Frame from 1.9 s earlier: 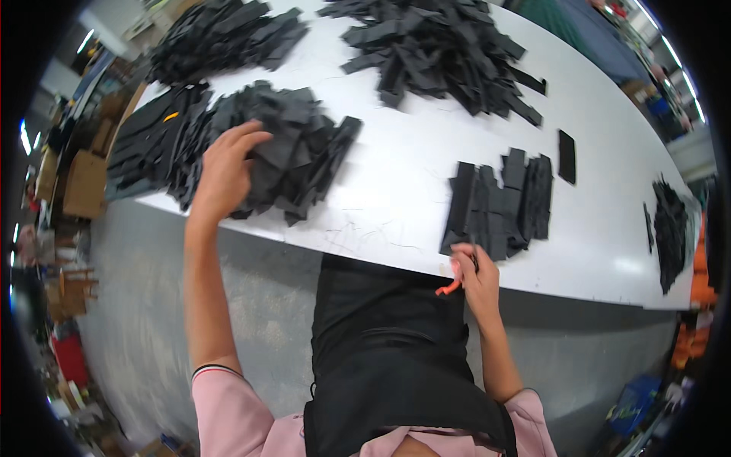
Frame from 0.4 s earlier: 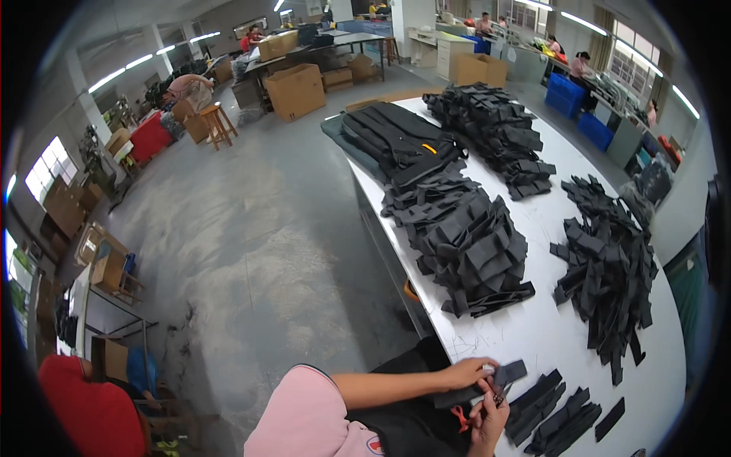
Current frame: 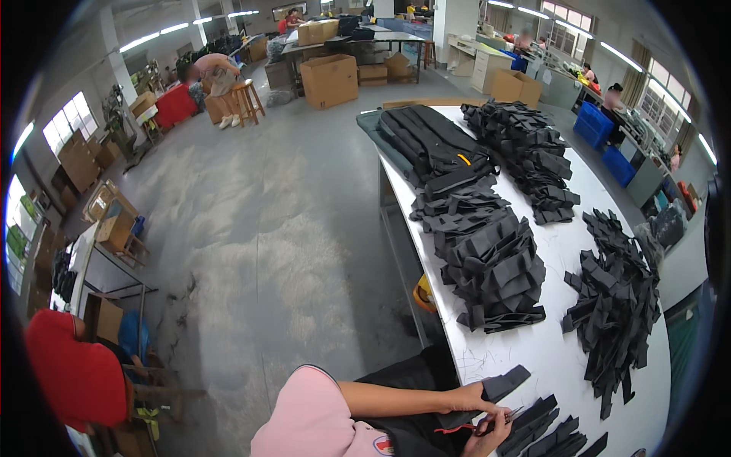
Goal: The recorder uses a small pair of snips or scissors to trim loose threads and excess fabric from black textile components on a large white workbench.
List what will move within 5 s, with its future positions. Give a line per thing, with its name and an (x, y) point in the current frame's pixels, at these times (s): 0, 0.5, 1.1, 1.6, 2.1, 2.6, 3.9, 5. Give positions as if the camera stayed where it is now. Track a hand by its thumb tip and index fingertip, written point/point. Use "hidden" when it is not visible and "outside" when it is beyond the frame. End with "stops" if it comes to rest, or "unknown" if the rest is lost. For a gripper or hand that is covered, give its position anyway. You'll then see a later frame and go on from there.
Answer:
black thread snips with orange cord: (497, 422) (499, 418) (493, 411) (496, 421) (502, 417) (493, 416) (484, 412) (480, 418)
black fabric strip with loops: (487, 395) (488, 398) (477, 405) (486, 405) (477, 414) (480, 412) (465, 403) (465, 410)
left hand: (503, 409)/(505, 388) (487, 409)/(503, 377) (466, 407)/(471, 402) (486, 398)/(486, 394) (476, 414)/(483, 409) (491, 395)/(486, 397) (479, 383)/(474, 395) (482, 390)/(474, 398)
right hand: (502, 408)/(501, 408) (493, 408)/(494, 406) (480, 415)/(494, 401) (478, 414)/(497, 411) (489, 417)/(498, 405) (482, 412)/(492, 406) (479, 417)/(493, 405) (475, 424)/(488, 412)

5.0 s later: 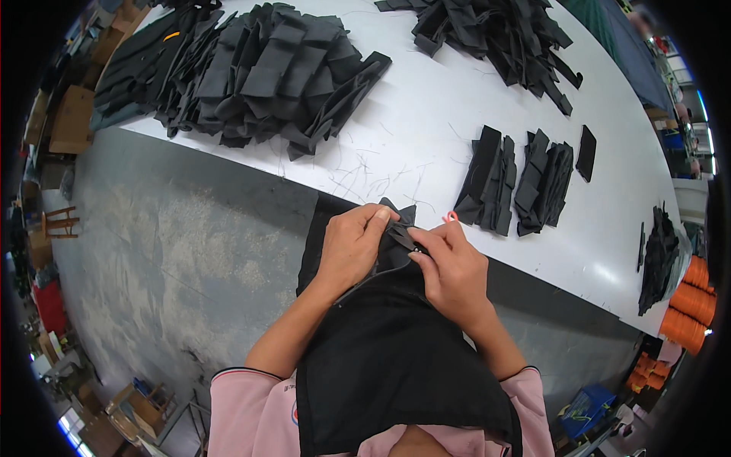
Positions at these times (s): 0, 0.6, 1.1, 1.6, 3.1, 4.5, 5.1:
black thread snips with orange cord: (415, 246) (408, 245) (413, 251) (410, 257) (419, 264) (422, 257) (431, 236)
black fabric strip with loops: (392, 244) (391, 251) (389, 254) (380, 264) (393, 247) (383, 207) (381, 217)
left hand: (384, 209)/(391, 219) (386, 215)/(391, 224) (386, 215)/(391, 226) (385, 221)/(397, 235) (391, 233)/(393, 215) (386, 244)/(368, 219) (376, 217)/(398, 217)
right hand: (418, 254)/(416, 233) (414, 257)/(415, 237) (418, 259)/(417, 241) (419, 266)/(415, 248) (402, 267)/(402, 247) (419, 263)/(424, 249) (415, 242)/(426, 222)

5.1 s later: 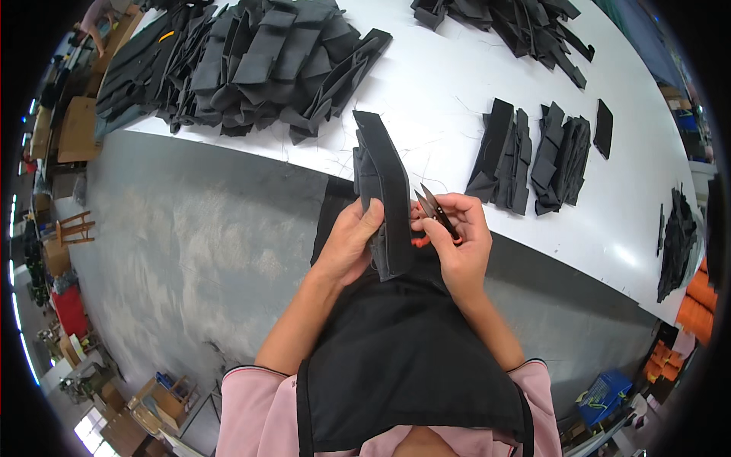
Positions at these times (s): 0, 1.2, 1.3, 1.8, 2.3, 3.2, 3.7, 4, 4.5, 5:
black thread snips with orange cord: (440, 215) (416, 237) (415, 234) (422, 259) (417, 266) (430, 232) (427, 234) (433, 240) (401, 252) (394, 260)
black fabric strip with loops: (385, 197) (390, 189) (388, 189) (380, 186) (380, 190) (377, 192) (382, 195) (376, 191) (377, 209) (385, 214)
left hand: (378, 197)/(403, 196) (379, 196)/(406, 180) (377, 195)/(404, 179) (369, 184)/(395, 173) (367, 189)/(391, 173) (360, 194)/(386, 180) (364, 194)/(388, 183) (361, 200)/(383, 188) (377, 206)/(409, 213) (388, 216)/(426, 218)
right hand: (422, 222)/(434, 200) (412, 244)/(417, 225) (412, 240)/(416, 223) (420, 267)/(424, 249) (412, 272)/(418, 256) (421, 242)/(426, 224) (423, 242)/(428, 226) (430, 247)/(435, 228) (401, 255)/(406, 240) (392, 266)/(394, 250)

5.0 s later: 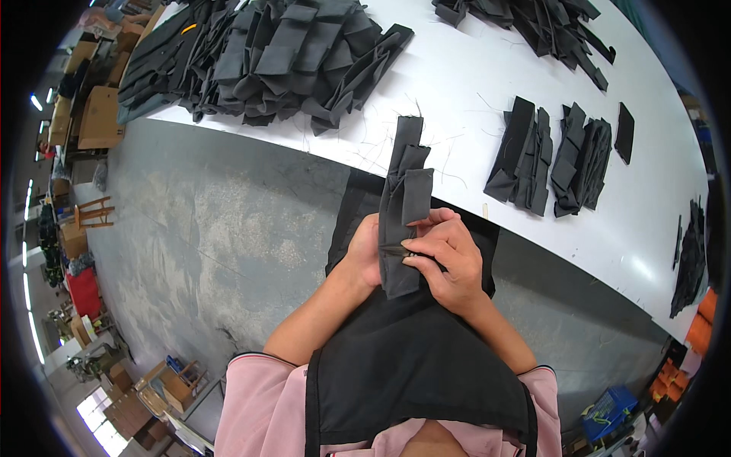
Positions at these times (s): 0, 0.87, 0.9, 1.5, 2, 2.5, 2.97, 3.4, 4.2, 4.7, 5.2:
black thread snips with orange cord: (410, 252) (463, 230) (465, 226) (462, 219) (459, 215) (451, 218) (460, 214) (482, 198) (491, 208) (498, 199) (477, 213)
black fabric strip with loops: (403, 207) (404, 209) (405, 210) (409, 215) (414, 229) (417, 218) (422, 218) (417, 247) (430, 212) (406, 201) (406, 199)
left hand: (406, 209)/(444, 212) (400, 197)/(423, 196) (400, 197)/(422, 198) (410, 206)/(426, 214) (404, 207)/(428, 219) (420, 211)/(429, 211) (425, 224)/(433, 217) (424, 212)/(442, 188) (432, 218)/(442, 197) (432, 227)/(439, 197) (429, 217)/(440, 190)
right hand: (408, 258)/(410, 242) (448, 238)/(459, 214) (456, 231)/(467, 208) (460, 220)/(464, 203) (451, 224)/(457, 201) (451, 227)/(457, 203) (455, 218)/(463, 195) (454, 203)/(456, 197) (475, 207)/(485, 186) (476, 202)/(474, 186) (470, 220)/(481, 201)

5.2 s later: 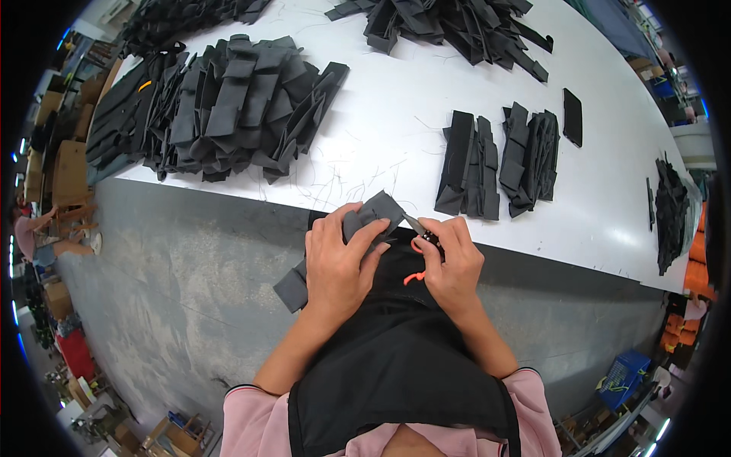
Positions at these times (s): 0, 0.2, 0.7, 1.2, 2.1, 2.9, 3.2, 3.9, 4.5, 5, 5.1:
black thread snips with orange cord: (425, 233) (430, 234) (423, 203) (408, 242) (393, 241) (397, 259) (394, 235) (388, 266) (389, 267) (399, 264) (397, 263)
black fabric strip with loops: (354, 234) (355, 234) (381, 254) (365, 248) (372, 243) (372, 245) (372, 247) (365, 271) (366, 266) (366, 244) (363, 242)
left hand: (379, 246)/(383, 220) (379, 247)/(383, 222) (363, 254)/(366, 209) (371, 239)/(378, 238) (378, 247)/(376, 242) (378, 246)/(371, 238) (379, 255)/(378, 234) (373, 281)/(383, 247) (372, 277)/(381, 242) (361, 249)/(366, 219) (360, 249)/(363, 216)
right hand: (420, 241)/(426, 222) (426, 236)/(435, 222) (402, 209)/(405, 212) (408, 250)/(414, 233) (395, 248)/(397, 235) (387, 254)/(386, 247) (384, 238)/(379, 226) (397, 271)/(392, 253) (399, 274)/(396, 259) (399, 275)/(403, 256) (399, 272)/(399, 253)

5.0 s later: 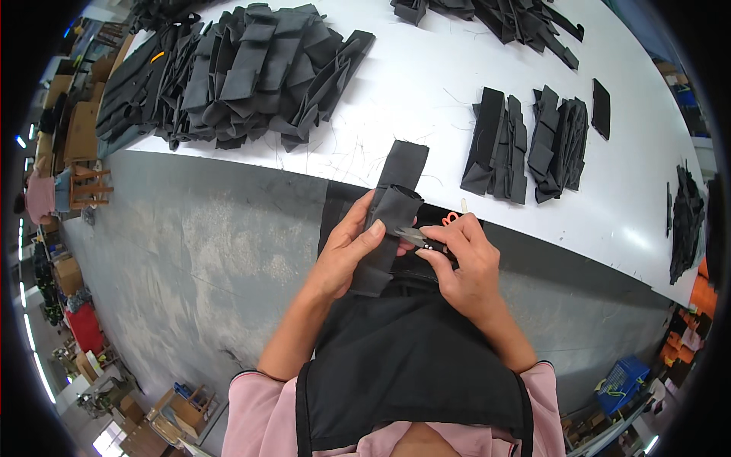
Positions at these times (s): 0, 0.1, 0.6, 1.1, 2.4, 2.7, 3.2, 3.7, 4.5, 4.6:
black thread snips with orange cord: (424, 241) (422, 240) (429, 240) (433, 241) (464, 236) (440, 208) (442, 209) (424, 214) (435, 202) (424, 198)
left hand: (385, 223)/(391, 191) (384, 222)/(387, 187) (386, 222)/(388, 186) (387, 223)/(391, 188) (385, 212)/(389, 200) (392, 220)/(397, 197) (394, 224)/(401, 201) (401, 234)/(399, 201) (401, 222)/(407, 215) (397, 214)/(406, 211)
right hand: (424, 252)/(429, 233) (423, 249)/(425, 230) (434, 249)/(436, 231) (437, 249)/(439, 232) (459, 244)/(467, 226) (436, 216)/(445, 197) (442, 215)/(447, 201) (427, 223)/(426, 200) (431, 208)/(430, 193) (422, 205)/(423, 189)

